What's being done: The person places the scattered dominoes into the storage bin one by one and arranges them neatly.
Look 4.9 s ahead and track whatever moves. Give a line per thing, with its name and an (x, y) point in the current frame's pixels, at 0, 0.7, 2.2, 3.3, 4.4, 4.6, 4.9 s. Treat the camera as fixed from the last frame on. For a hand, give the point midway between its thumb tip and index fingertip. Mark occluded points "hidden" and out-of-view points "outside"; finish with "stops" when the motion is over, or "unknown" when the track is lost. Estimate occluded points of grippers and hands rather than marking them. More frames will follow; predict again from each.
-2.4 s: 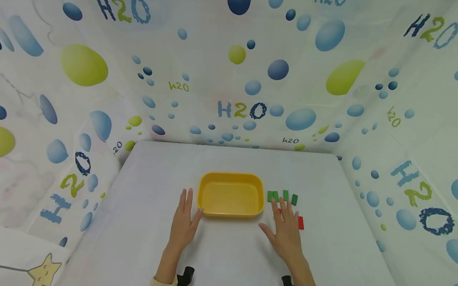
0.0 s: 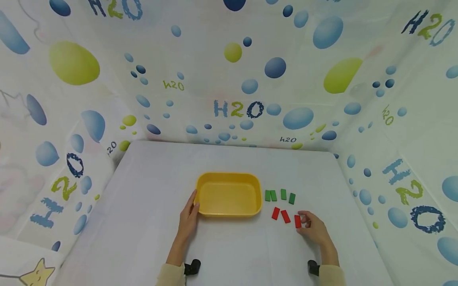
red domino: (298, 222) (297, 220) (279, 190) (224, 178) (206, 193) stops
right hand: (293, 221) (292, 222) (274, 192) (218, 180) (201, 194) stops

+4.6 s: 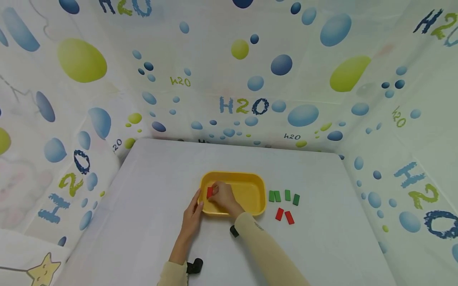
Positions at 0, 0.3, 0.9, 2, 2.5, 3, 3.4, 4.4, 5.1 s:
right hand: (205, 193) (204, 195) (204, 195) (225, 188) (261, 186) (297, 189) (306, 195) (293, 209) (288, 211)

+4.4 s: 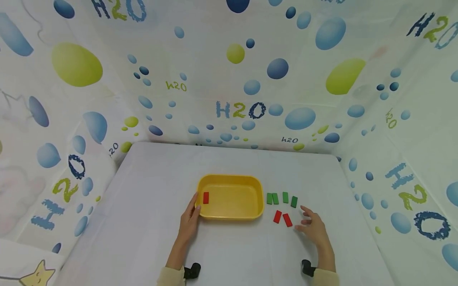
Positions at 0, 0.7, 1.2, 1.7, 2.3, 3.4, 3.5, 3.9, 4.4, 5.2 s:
red domino: (288, 220) (288, 220) (288, 220) (288, 220) (287, 220) (289, 219) (290, 218) (292, 218) (293, 219) (293, 210)
right hand: (293, 217) (288, 219) (285, 218) (283, 219) (283, 220) (285, 220) (285, 219) (287, 219) (289, 220) (288, 211)

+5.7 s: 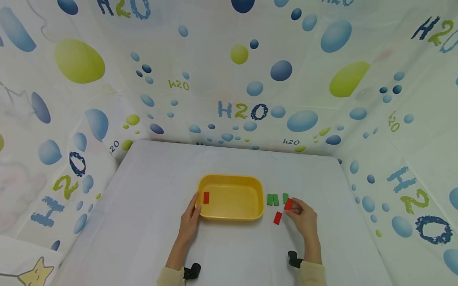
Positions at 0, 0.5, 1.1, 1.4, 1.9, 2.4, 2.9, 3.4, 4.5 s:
red domino: (288, 204) (275, 195) (251, 188) (240, 186) (224, 188) (215, 191) (213, 194) (212, 196) (211, 198)
right hand: (283, 206) (269, 195) (245, 189) (234, 188) (218, 190) (209, 193) (207, 194) stops

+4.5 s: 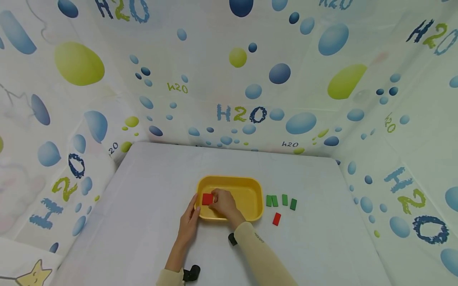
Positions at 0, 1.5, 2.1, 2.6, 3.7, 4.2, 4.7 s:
right hand: (205, 199) (223, 191) (254, 195) (277, 204) (277, 219) (273, 220) (272, 222)

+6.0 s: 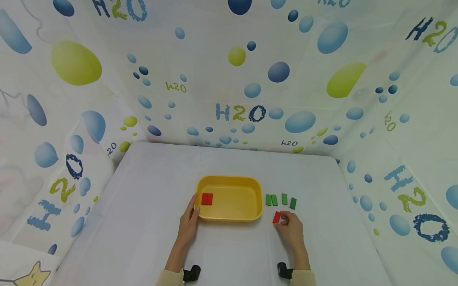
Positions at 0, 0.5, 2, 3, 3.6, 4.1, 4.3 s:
red domino: (276, 218) (277, 216) (247, 189) (219, 192) (216, 198) stops
right hand: (272, 219) (273, 218) (242, 190) (214, 194) (211, 199) stops

